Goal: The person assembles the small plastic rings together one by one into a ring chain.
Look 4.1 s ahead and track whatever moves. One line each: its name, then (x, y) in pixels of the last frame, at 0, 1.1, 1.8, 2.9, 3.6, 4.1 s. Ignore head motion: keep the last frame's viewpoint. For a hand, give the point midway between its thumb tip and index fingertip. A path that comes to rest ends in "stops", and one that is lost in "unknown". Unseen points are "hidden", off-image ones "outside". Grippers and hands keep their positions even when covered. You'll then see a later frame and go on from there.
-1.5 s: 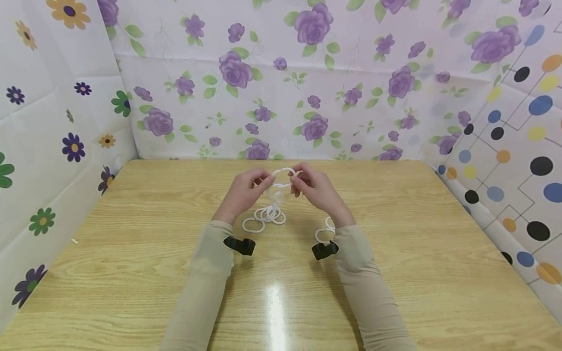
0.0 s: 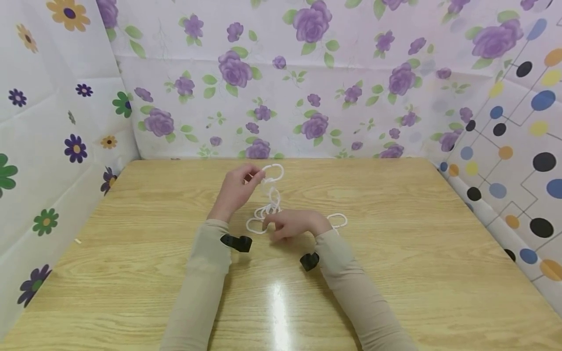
white plastic ring chain: (272, 196) (276, 200) (274, 203) (275, 205) stops
white plastic ring: (256, 225) (274, 240) (274, 221) (286, 177) (284, 179) (282, 181)
left hand: (262, 174) (266, 178) (270, 184) (268, 181) (273, 184) (275, 185)
right hand: (265, 234) (279, 243) (279, 219) (287, 186) stops

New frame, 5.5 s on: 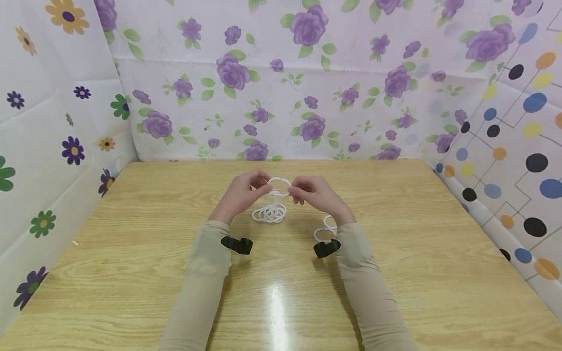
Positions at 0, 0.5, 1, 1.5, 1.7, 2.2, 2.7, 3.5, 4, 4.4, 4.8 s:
white plastic ring: (278, 186) (278, 187) (279, 188) (279, 190) (280, 190) (280, 191) (280, 191) (281, 195) (282, 197) stops
white plastic ring: (331, 221) (331, 221) (335, 221) (330, 220) (324, 212) (309, 196) (295, 181) (285, 184) stops
right hand: (286, 192) (305, 204) (327, 218) (324, 214) (321, 206) (309, 195) (295, 184) (286, 188) stops

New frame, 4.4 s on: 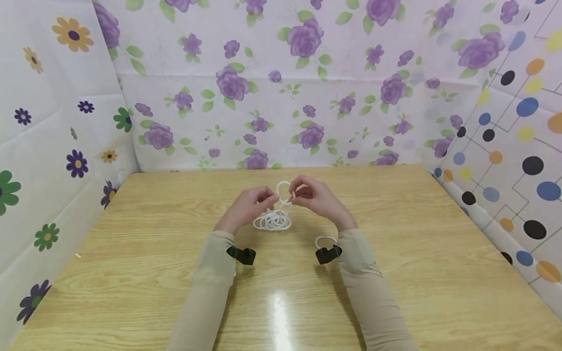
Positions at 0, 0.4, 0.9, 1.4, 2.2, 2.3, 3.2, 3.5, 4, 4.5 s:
white plastic ring: (284, 192) (284, 194) (283, 194) (280, 196) (282, 202) (282, 203) (284, 207) (288, 207) (286, 201) (286, 202)
white plastic ring: (326, 243) (326, 243) (326, 243) (326, 243) (326, 242) (327, 242) (304, 226) (304, 205) (293, 190) (284, 190)
right hand: (287, 196) (286, 197) (287, 203) (282, 209) (315, 233) (314, 234) (303, 216) (306, 200) (297, 189) (290, 195)

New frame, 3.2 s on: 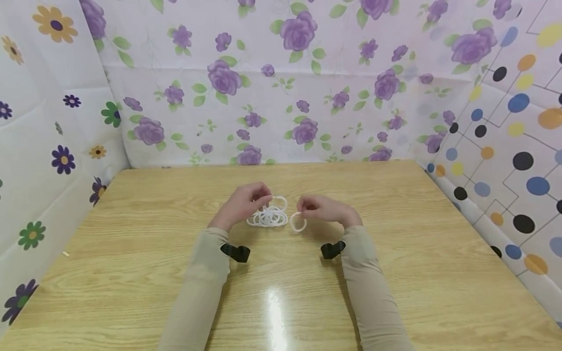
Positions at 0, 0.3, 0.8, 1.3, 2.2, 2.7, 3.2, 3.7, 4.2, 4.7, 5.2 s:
white plastic ring chain: (268, 215) (269, 215) (271, 216) (269, 215) (269, 214) (271, 212) (280, 211) (284, 216) (285, 207) (249, 211) (243, 212)
white plastic ring: (278, 204) (281, 203) (279, 198) (280, 198) (282, 194) (283, 194) (307, 197) (327, 199) (336, 203) (352, 205) hidden
white plastic ring: (298, 222) (297, 201) (286, 186) (277, 187) (290, 185) (298, 185) (317, 182) (342, 189) (352, 196) (364, 198) (364, 202)
left hand: (269, 198) (272, 199) (273, 199) (272, 197) (271, 196) (271, 193) (246, 216) (224, 214) (212, 213) (195, 214) (195, 213)
right hand: (296, 212) (299, 197) (290, 186) (284, 192) (294, 184) (302, 179) (319, 176) (342, 182) (354, 189) (365, 193) (364, 195)

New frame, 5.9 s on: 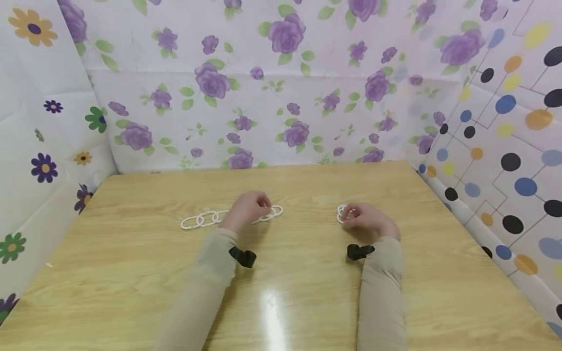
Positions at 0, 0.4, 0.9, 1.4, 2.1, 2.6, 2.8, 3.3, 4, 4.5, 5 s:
white plastic ring chain: (227, 217) (232, 217) (232, 217) (231, 218) (257, 230) (257, 230) (257, 229) (259, 228) (262, 227) (261, 223) (263, 222)
left hand: (266, 208) (274, 215) (280, 207) (282, 209) (286, 216) (285, 215) (285, 212) (281, 208) (278, 204) (272, 195) (276, 198)
right hand: (339, 221) (338, 222) (322, 204) (307, 201) (294, 202) (293, 203) (293, 201) (296, 204) (294, 218) (312, 224) (302, 218)

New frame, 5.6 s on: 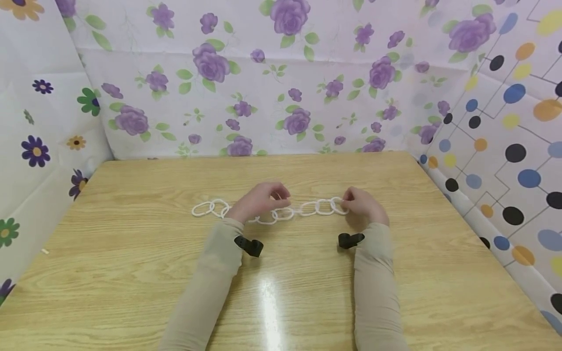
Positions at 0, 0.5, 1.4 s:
right hand: (337, 203) (347, 202) (349, 201)

